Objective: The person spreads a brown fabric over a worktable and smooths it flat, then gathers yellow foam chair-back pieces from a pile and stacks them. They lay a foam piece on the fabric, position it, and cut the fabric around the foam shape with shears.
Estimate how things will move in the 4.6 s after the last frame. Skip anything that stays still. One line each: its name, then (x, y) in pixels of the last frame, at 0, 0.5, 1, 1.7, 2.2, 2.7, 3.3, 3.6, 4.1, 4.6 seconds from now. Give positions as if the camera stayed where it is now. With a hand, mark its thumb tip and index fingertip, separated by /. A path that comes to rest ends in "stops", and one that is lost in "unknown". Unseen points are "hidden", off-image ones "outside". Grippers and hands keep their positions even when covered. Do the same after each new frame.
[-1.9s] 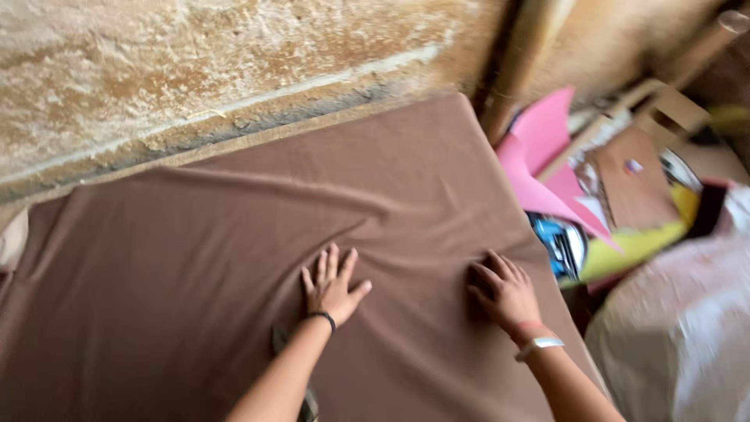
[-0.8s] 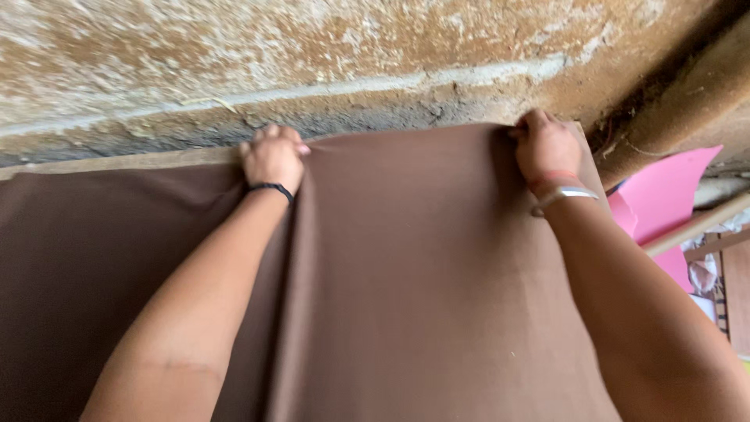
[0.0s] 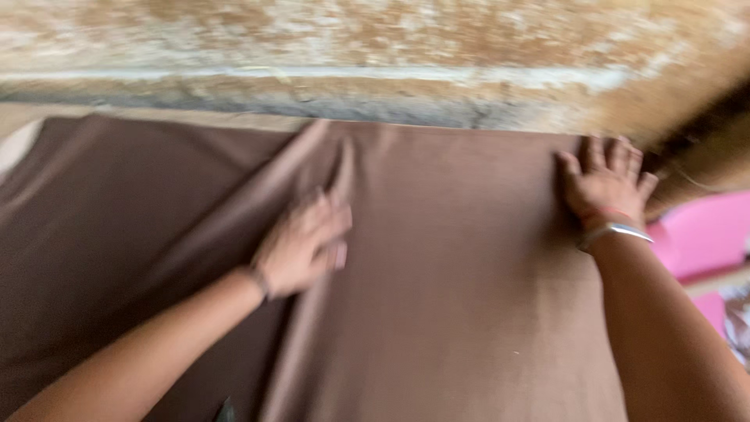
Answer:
brown fabric: (375, 281) (317, 294) (251, 268) (305, 276) (305, 268) (313, 282) stops
metal shears: (225, 411) (225, 411) (225, 411) (225, 411) hidden hidden outside outside outside hidden
left hand: (342, 252)/(343, 214) (243, 214)/(226, 179) (219, 217)/(209, 175) (16, 118)/(15, 122) (33, 113)/(36, 114) (96, 394)/(110, 333) outside outside outside outside
right hand: (562, 157)/(595, 135) (294, 242)/(305, 206) (270, 224)/(293, 179) (295, 212)/(331, 175) (303, 172)/(340, 141) (258, 243)/(274, 211) outside outside outside outside

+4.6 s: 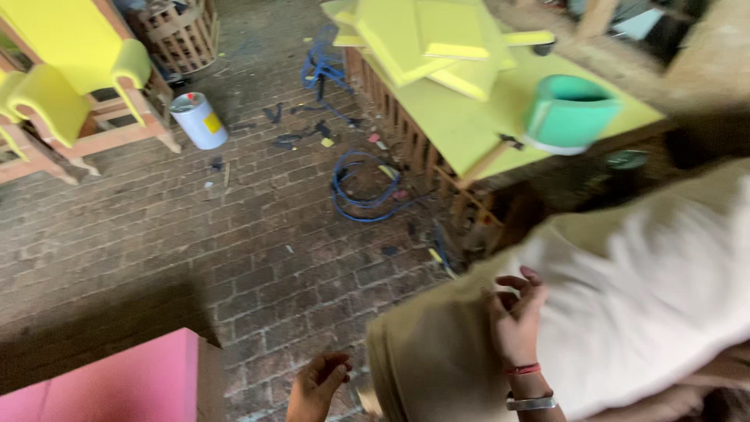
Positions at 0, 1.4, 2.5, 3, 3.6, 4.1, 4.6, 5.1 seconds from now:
small square yellow foam pad: (452, 28) (452, 28) (491, 98) (421, 89) stops
yellow foam chair panel with long arm: (398, 38) (398, 38) (416, 46) (412, 30) (458, 67) (521, 88) (540, 105) (539, 96)
yellow foam chair panel with curved arm: (342, 14) (342, 14) (342, 14) (342, 14) (342, 14) (342, 14) (342, 14) outside
left hand: (338, 365)/(343, 355) (316, 149)/(321, 151) (356, 35)/(363, 40) (352, 20)/(363, 16) (391, 43)/(404, 51) (443, 76)/(452, 85) (469, 93)/(475, 100) (401, 36)/(395, 34)
right hand: (490, 292)/(521, 268) (400, 121)/(408, 122) (484, 120)/(492, 126) (416, 78)/(415, 97) (451, 127)/(454, 142) (511, 141)/(511, 165) (552, 163)/(551, 185) (529, 123)/(548, 122)

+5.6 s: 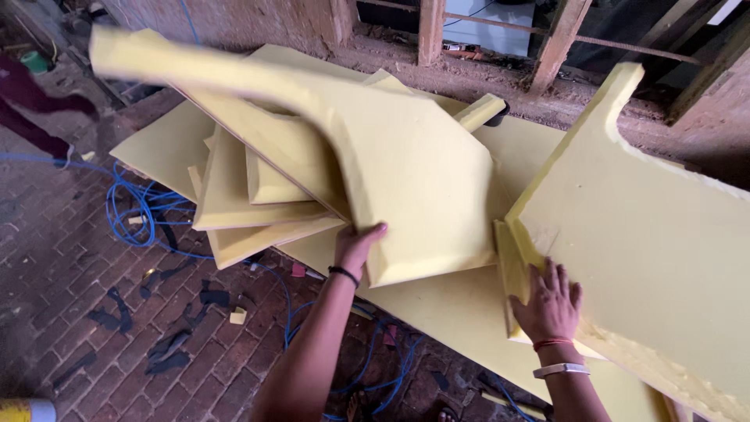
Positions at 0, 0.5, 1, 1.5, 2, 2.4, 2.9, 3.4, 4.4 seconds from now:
yellow foam chair panel with long arm: (645, 264) (670, 273) outside stops
yellow foam chair panel with curved arm: (410, 176) (380, 166) (359, 187) (499, 253) (630, 283) (626, 287) (615, 285) outside outside
yellow foam chair panel with jagged curve: (287, 147) (287, 147) (287, 147) (287, 147) (287, 147) (387, 166) (349, 183) (550, 234) outside
left hand: (385, 228)/(375, 223) (311, 210)/(308, 199) (236, 248)/(247, 233) (372, 235)/(376, 230) (444, 254)/(434, 243) (359, 198)/(366, 199) (285, 225)/(286, 224) (426, 284)/(427, 271) (468, 349)/(477, 345)
right hand: (513, 298)/(532, 263) (547, 305)/(545, 280) (515, 254)/(510, 260) (667, 366)/(656, 378) (746, 383)/outside (728, 397)/(741, 421) (722, 400)/(739, 417) (578, 351)/(534, 310) outside

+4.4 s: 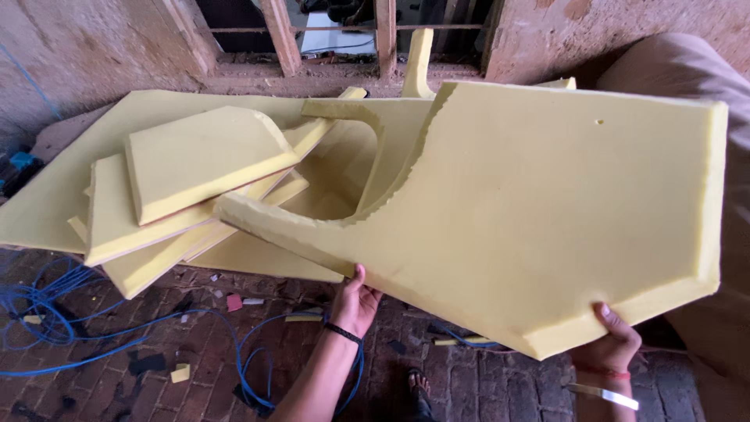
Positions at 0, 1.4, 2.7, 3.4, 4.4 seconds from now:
yellow foam chair panel with jagged curve: (551, 211) (515, 166) hidden hidden outside
left hand: (356, 264)/(367, 262) (354, 293)/(366, 282) outside outside outside
right hand: (599, 304)/(597, 279) (538, 258)/(527, 246) outside outside outside

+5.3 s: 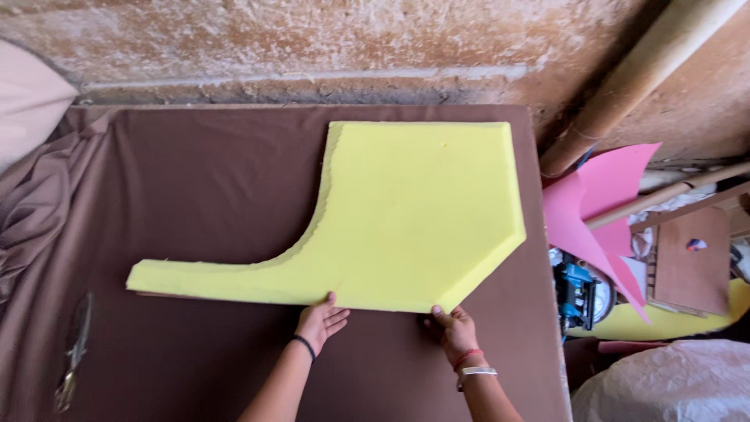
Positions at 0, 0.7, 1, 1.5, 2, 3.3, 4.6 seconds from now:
yellow foam chair panel with jagged curve: (412, 217) (411, 220) (411, 223) (412, 222) (411, 222) (410, 218) (397, 219)
left hand: (334, 291)/(341, 297) (339, 296)/(345, 313) (336, 298)/(341, 316) (337, 296)/(341, 314) (338, 296)/(342, 314) (348, 290)/(353, 308) outside
right hand: (436, 307)/(434, 301) (443, 309)/(440, 300) (440, 314)/(437, 304) (442, 312)/(436, 301) (442, 312)/(437, 303) (451, 308)/(447, 312) (320, 371)/(321, 376)

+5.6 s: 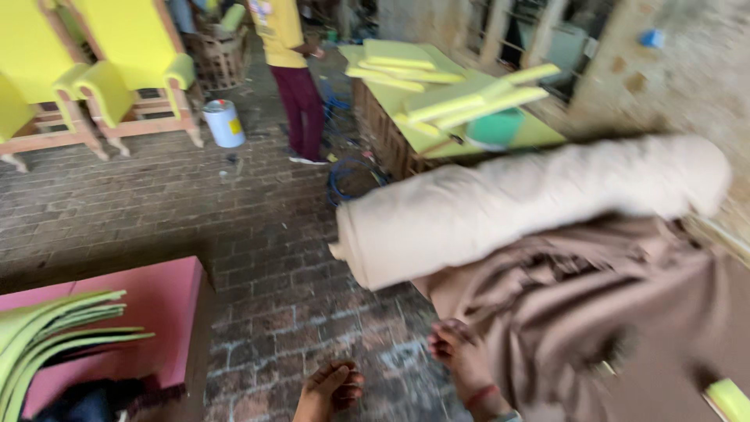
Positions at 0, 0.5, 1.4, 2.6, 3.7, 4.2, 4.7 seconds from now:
yellow foam pad with clipped corner: (398, 54) (398, 54) (398, 54) (398, 58) (457, 104) (452, 107) (441, 98)
yellow foam chair panel with long arm: (404, 71) (404, 71) (404, 71) (404, 71) (402, 62) (381, 38) (375, 54)
left hand: (342, 367)/(349, 365) (275, 251)/(282, 253) (327, 141)/(331, 146) (367, 89)/(370, 95) (387, 78)/(392, 81) (361, 50)/(361, 55) (369, 81)/(372, 84)
right hand: (442, 328)/(437, 328) (379, 202)/(377, 201) (382, 154)/(380, 155) (401, 86)/(406, 97) (456, 124)/(463, 132) (455, 124)/(462, 132) (440, 118)/(448, 124)

